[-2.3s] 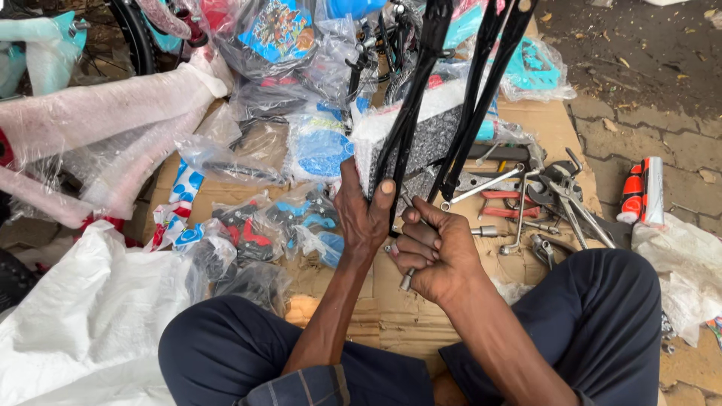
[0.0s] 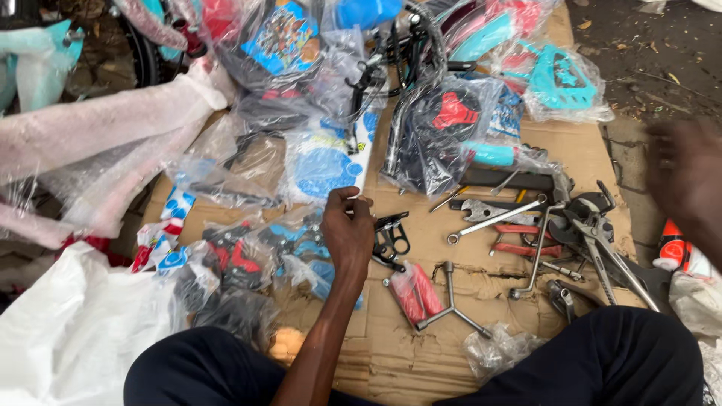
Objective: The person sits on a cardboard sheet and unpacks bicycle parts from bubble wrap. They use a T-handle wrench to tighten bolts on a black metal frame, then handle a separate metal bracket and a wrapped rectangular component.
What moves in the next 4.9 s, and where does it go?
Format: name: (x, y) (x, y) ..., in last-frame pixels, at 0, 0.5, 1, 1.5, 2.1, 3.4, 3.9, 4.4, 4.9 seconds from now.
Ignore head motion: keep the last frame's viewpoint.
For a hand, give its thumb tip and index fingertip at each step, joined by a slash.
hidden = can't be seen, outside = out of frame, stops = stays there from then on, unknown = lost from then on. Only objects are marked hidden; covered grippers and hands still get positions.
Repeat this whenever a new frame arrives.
black metal rack frame: (226, 180) (226, 180) (219, 175) (289, 135) (397, 136) (378, 214) (353, 204) (359, 193) (358, 206)
long clear plastic bag: (231, 167) (231, 167) (225, 157) (295, 123) (417, 107) (398, 214) (403, 210) (422, 220) (420, 245)
left hand: (359, 202)/(355, 196) (273, 206)/(267, 206) (184, 187)/(205, 204) (326, 170)/(317, 171) (360, 206)/(269, 145) (289, 174)/(237, 185) (213, 181)/(223, 182) (239, 165)/(247, 161) (228, 177)/(251, 171)
right hand: (604, 159)/(600, 139) (304, 207)/(295, 158) (313, 203)/(296, 174) (334, 163)/(328, 140) (507, 19)/(504, 25) (482, 226)/(479, 219) (513, 231)/(502, 237) (501, 226)/(484, 202) (413, 238)/(419, 234)

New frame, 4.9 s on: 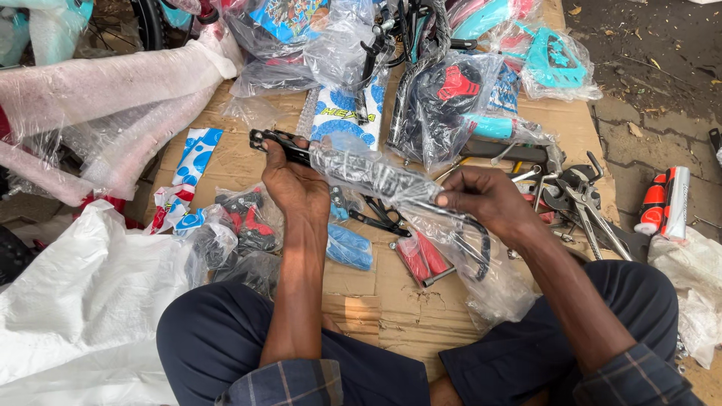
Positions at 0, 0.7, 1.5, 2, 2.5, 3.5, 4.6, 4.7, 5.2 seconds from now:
black metal rack frame: (378, 180) (369, 164) (366, 162) (367, 166) (303, 162) (365, 146) (398, 100) (436, 90) (397, 59)
long clear plastic bag: (434, 220) (423, 207) (401, 193) (434, 187) (603, 196) (558, 267) (514, 273) stops
left hand: (266, 142)/(287, 138) (323, 127)/(314, 122) (327, 125)/(311, 120) (297, 127)/(289, 128) (196, 135)/(205, 137) (302, 141)/(302, 134) (333, 146)/(318, 116) (329, 167)/(312, 134) (305, 134)/(298, 126)
right hand: (437, 202)/(441, 199) (414, 209)/(427, 187) (426, 177)/(429, 172) (477, 214)/(509, 175) (678, 206)/(676, 192) (522, 300)/(529, 301) (417, 215)/(418, 200) (424, 207)/(427, 195) (379, 216)/(394, 150)

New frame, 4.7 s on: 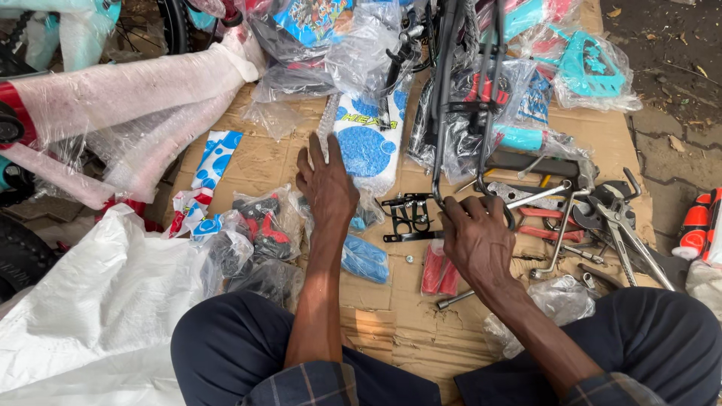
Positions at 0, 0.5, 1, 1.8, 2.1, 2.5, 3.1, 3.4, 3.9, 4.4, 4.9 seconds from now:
black metal rack frame: (468, 107) (427, 80) stops
bubble-wrapped blue and white plate: (365, 142) (365, 142) (374, 139) (425, 189) (447, 224) (442, 233) (442, 231) (439, 235) (436, 235) (434, 241) (432, 241)
left hand: (346, 174)/(331, 140) (324, 141)/(317, 132) (354, 108)/(334, 90) (366, 130)/(373, 120) (417, 146)/(401, 135) (442, 188)/(411, 143) (436, 181)/(401, 158) (418, 157)/(409, 157) (415, 151)/(404, 163) stops
right hand: (444, 219)/(447, 207) (398, 228)/(416, 161) (369, 161)/(393, 111) (513, 248)/(523, 241) (493, 206)/(506, 182) (462, 180)/(467, 173) (480, 160)/(486, 153) (466, 176)/(473, 165) (466, 173)/(473, 167) (465, 174)/(452, 169) (466, 179)/(468, 172)

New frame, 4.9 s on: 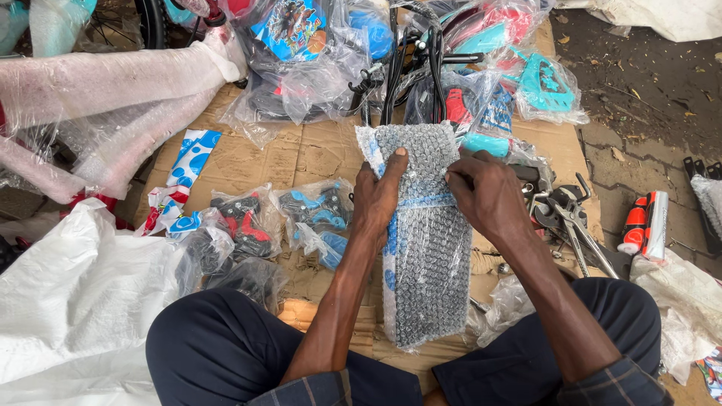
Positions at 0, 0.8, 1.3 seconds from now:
left hand: (402, 152)/(383, 165) (401, 153)/(397, 157) (401, 153)/(389, 158)

